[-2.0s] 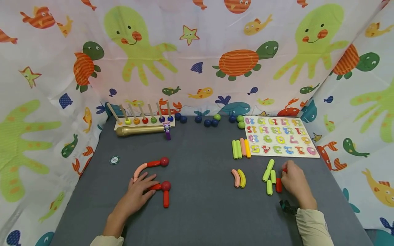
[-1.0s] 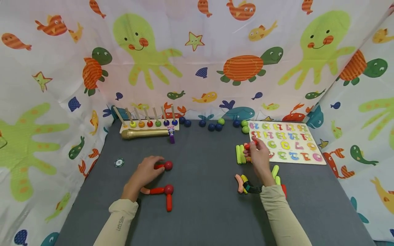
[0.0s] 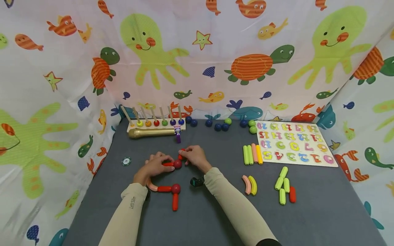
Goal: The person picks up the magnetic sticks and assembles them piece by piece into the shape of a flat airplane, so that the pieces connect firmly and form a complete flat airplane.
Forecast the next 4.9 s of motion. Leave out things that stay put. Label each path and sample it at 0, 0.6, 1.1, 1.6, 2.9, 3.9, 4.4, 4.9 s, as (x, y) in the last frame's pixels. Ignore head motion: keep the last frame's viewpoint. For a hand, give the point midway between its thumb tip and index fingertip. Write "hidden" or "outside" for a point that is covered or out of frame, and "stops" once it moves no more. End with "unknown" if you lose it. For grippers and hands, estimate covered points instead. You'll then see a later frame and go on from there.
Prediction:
dark blue magnetic ball: (218, 127) (218, 127) (218, 127) (218, 127) (220, 129) (190, 141) (181, 146) (181, 147)
left hand: (176, 164) (176, 164) (177, 165) (178, 163) (180, 159) (181, 156) stops
right hand: (183, 152) (180, 153) (181, 155) (185, 152) (218, 134) (191, 141) (184, 146) (184, 148)

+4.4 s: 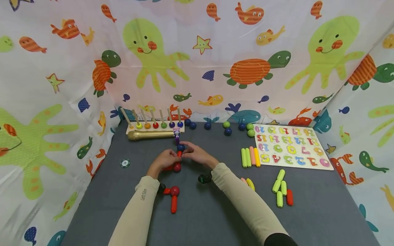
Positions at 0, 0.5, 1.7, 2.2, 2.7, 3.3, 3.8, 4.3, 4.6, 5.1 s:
curved pink magnetic stick: (243, 180) (243, 180) (243, 180) (243, 184) (215, 164) (190, 146) (185, 142) (185, 143) (186, 143) (188, 145)
right hand: (183, 148) (183, 150) (236, 163) (244, 185) (224, 169) (191, 147) (186, 140) (189, 142) (192, 144) (222, 142)

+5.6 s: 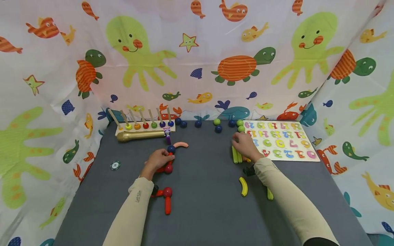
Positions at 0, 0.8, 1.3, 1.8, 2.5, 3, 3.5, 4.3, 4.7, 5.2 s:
dark blue magnetic ball: (219, 128) (204, 139) (194, 146) (187, 145) stops
long lime green magnetic stick: (235, 155) (235, 155) (235, 155) (235, 155) (235, 155) (235, 155) (235, 155) (226, 152) (210, 159) (188, 159)
right hand: (232, 139) (221, 137) (194, 149) (185, 145) (187, 146) (190, 147) (209, 144) (230, 152) (214, 160) (192, 161)

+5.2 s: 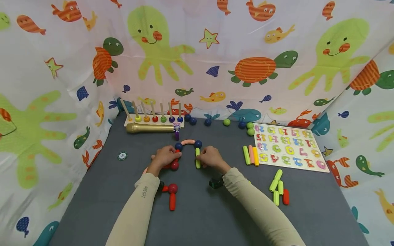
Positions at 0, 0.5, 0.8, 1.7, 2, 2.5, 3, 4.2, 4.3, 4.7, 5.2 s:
dark blue magnetic ball: (207, 122) (207, 122) (207, 122) (207, 122) (207, 122) (209, 137) (211, 156) (201, 163) (200, 163) (200, 166) (201, 166)
right hand: (200, 159) (199, 156) (202, 154) (214, 137) (208, 129) (211, 134) (209, 155) (196, 161) stops

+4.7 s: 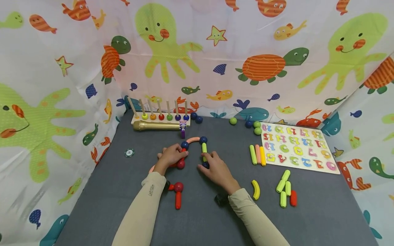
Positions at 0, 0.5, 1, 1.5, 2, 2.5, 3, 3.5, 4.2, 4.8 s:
short lime green magnetic stick: (286, 176) (286, 176) (286, 176) (286, 176) (286, 176) (286, 176) (279, 171) (245, 159) (197, 165) (188, 166)
left hand: (186, 153) (186, 153) (185, 153) (182, 156) (184, 164) stops
right hand: (201, 160) (203, 161) (225, 160) (279, 176) (289, 186) (288, 179) (280, 175) (246, 163) (200, 166) (191, 166)

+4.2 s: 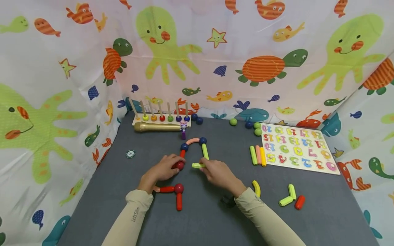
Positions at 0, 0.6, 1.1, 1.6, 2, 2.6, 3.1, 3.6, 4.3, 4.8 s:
short lime green magnetic stick: (198, 165) (189, 166) stops
short lime green magnetic stick: hidden hidden hidden hidden hidden (230, 178) (272, 177) hidden hidden hidden
left hand: (184, 165) (185, 165) (186, 166) (185, 165) (185, 163) (182, 189) stops
right hand: (201, 167) (192, 166) (210, 161) (204, 168) (206, 168) (223, 173) (266, 174) (261, 166) (205, 126) (203, 126)

